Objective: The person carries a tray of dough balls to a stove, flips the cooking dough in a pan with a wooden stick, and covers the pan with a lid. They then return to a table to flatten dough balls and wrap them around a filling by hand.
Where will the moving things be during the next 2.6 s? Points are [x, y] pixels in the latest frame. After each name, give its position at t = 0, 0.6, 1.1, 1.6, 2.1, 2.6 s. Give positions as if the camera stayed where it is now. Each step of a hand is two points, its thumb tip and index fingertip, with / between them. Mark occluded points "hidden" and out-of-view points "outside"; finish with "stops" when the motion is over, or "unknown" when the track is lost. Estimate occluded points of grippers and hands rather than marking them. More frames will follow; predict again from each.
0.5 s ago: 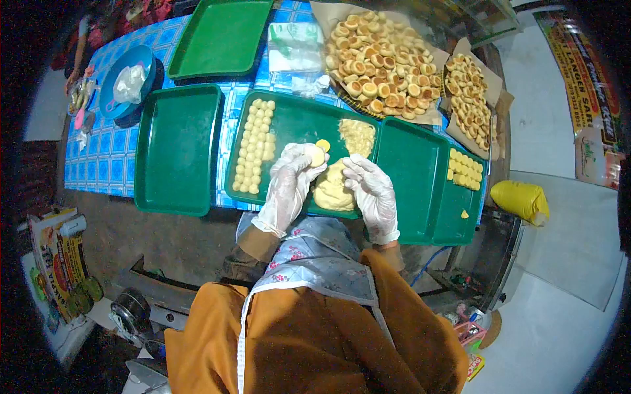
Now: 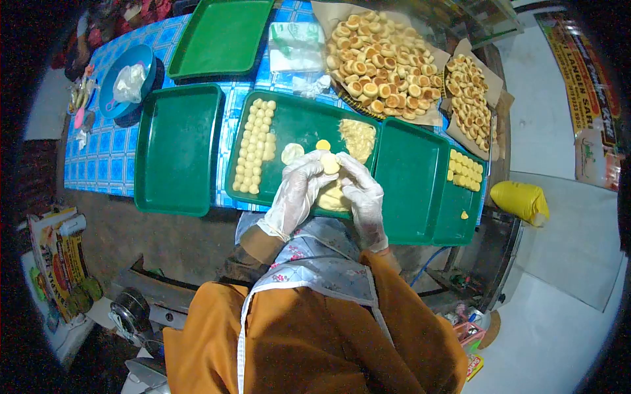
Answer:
right hand: [344, 191]/[342, 157] [344, 194]/[336, 165] [347, 178]/[341, 163] [337, 173]/[333, 162] [336, 167]/[336, 161] [348, 166]/[339, 156]

